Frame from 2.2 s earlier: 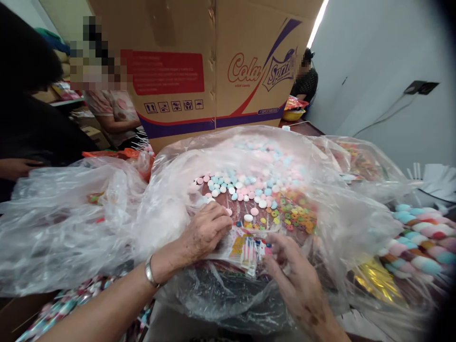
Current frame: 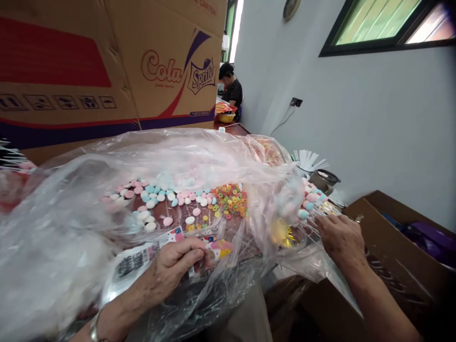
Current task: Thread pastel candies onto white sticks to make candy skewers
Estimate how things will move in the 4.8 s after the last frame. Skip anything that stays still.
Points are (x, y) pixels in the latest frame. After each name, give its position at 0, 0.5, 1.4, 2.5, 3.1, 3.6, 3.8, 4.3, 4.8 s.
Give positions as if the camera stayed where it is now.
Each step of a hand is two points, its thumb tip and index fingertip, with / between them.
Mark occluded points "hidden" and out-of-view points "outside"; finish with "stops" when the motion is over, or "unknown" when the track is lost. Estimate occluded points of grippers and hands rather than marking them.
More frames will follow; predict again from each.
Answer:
pastel candy skewer with blue ends: (311, 208) (290, 220) (220, 244) (199, 253) (190, 257) (187, 262) (182, 262) (181, 252) (180, 251)
clear printed candy wrapper: (192, 260) (180, 256) (168, 261) (163, 268) (165, 269) (162, 273) (167, 270) (148, 267) (137, 269)
left hand: (204, 249)/(210, 265) (191, 245)/(195, 259) (184, 248)/(181, 262) (191, 278)/(194, 266) (199, 274)/(203, 264) (196, 288)/(199, 264) (200, 281)/(209, 251) (173, 289)/(183, 252) (164, 280)/(172, 268)
right hand: (316, 219)/(313, 223) (332, 241)/(324, 231) (266, 236)/(257, 237) (238, 234)/(241, 248) (228, 240)/(233, 256) (224, 245)/(222, 250) (220, 248)/(225, 263) (219, 242)/(220, 257) (221, 239)/(215, 241)

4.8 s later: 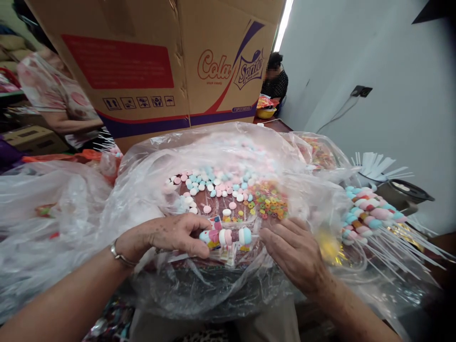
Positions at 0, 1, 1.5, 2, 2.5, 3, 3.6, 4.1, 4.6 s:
pastel candy skewer with blue ends: (225, 237) (222, 243) (218, 250) (217, 246) (214, 256) (218, 250) (220, 250) (213, 263) (213, 264)
clear printed candy wrapper: (190, 243) (200, 246) (206, 251) (208, 249) (211, 257) (217, 252) (220, 251) (210, 265) (211, 266)
left hand: (214, 260)/(216, 251) (223, 260)/(225, 253) (227, 263)/(228, 257) (223, 274)/(221, 259) (242, 239)/(238, 253) (241, 223)/(231, 241) (237, 226)/(230, 239) (238, 246)/(236, 251) (243, 246)/(231, 257)
right hand: (266, 236)/(258, 237) (257, 242)/(262, 256) (250, 247)/(259, 261) (252, 242)/(249, 246) (252, 228)/(246, 229) (246, 225)/(243, 216) (235, 233)/(235, 234) (234, 243)/(231, 238) (247, 235)/(240, 235)

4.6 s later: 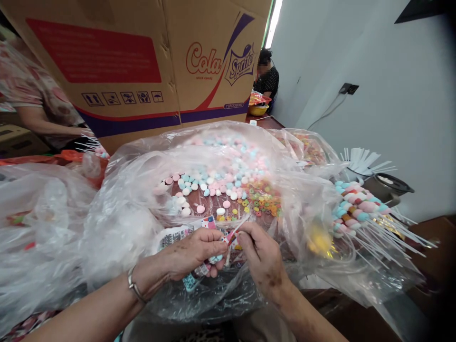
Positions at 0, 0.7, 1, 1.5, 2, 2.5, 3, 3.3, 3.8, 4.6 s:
pastel candy skewer with blue ends: (207, 266) (214, 258) (218, 258) (214, 261) (217, 263) (216, 266) (215, 263) (215, 262) (229, 263) (214, 261)
clear printed candy wrapper: (205, 268) (214, 258) (217, 259) (214, 262) (216, 265) (215, 268) (214, 265) (214, 263) (228, 265) (212, 263)
gold twist tie: hidden hidden hidden hidden hidden hidden hidden (342, 228) (252, 233) (227, 228)
left hand: (237, 246)/(225, 257) (237, 255)/(242, 263) (238, 242)/(229, 254) (235, 244)/(225, 252) (237, 246)/(228, 256) (237, 247)/(228, 255) (238, 243)/(227, 252) (238, 242)/(228, 250) (250, 236)/(243, 243) (241, 245)/(239, 246)
right hand: (241, 235)/(234, 234) (259, 251)/(262, 259) (337, 229)/(335, 237) (339, 234)/(332, 235) (339, 233)/(333, 240) (331, 236)/(322, 236) (341, 238)/(333, 238) (360, 232)/(353, 238) (259, 230)/(251, 236) (236, 245)/(227, 239)

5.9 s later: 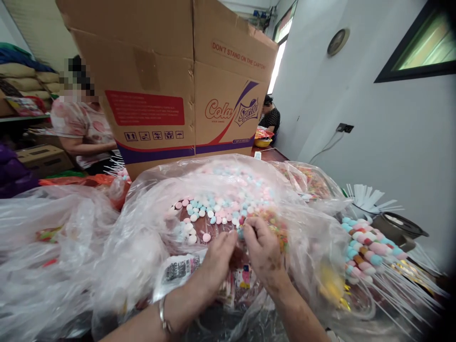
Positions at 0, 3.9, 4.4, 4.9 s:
left hand: (239, 229)/(243, 246) outside unknown

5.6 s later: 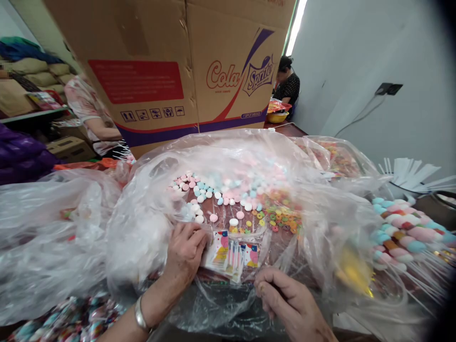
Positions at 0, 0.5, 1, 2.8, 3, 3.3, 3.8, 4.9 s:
pastel candy skewer with pink base: hidden hidden hidden hidden hidden hidden (418, 229) (290, 266)
clear printed candy wrapper: (205, 250) (215, 248) (212, 247) (235, 236) (218, 213) (223, 213) (227, 234) (229, 254)
left hand: (206, 232)/(208, 238) (234, 242)/(235, 246) (222, 232)/(227, 236) (243, 234)/(240, 248) (229, 213)/(229, 222) (229, 217)/(229, 225) (235, 235)/(233, 238) (236, 249)/(238, 260)
right hand: (259, 280)/(258, 296) (253, 252)/(250, 253) (254, 255)/(250, 259) (389, 251)/(375, 242) (412, 263)/(404, 254) outside outside/(452, 257) (363, 276)/(338, 264)

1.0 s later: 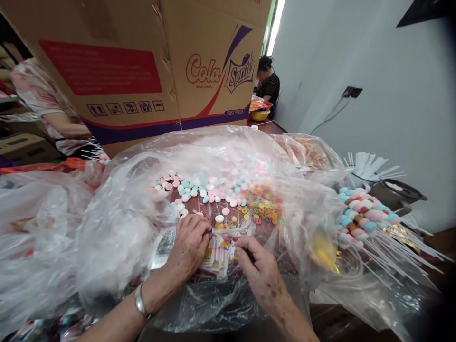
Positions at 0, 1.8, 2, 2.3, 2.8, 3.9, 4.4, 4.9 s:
pastel candy skewer with pink base: hidden hidden hidden hidden (371, 211) (270, 255) (245, 253) (232, 257)
clear printed candy wrapper: (197, 245) (220, 232) (203, 211) (208, 210) (211, 231) (214, 250) (207, 258) (208, 260)
left hand: (207, 230)/(212, 232) (227, 229)/(225, 243) (212, 210)/(214, 219) (212, 214)/(213, 222) (218, 231)/(218, 234) (220, 244)/(222, 255) (231, 262)/(229, 271) (232, 268)/(235, 262)
right hand: (238, 248)/(234, 252) (348, 232)/(339, 225) (365, 240)/(360, 233) (424, 244)/(423, 233) (403, 229)/(394, 232) (328, 255)/(309, 247) (296, 251)/(284, 248) (273, 259)/(273, 269)

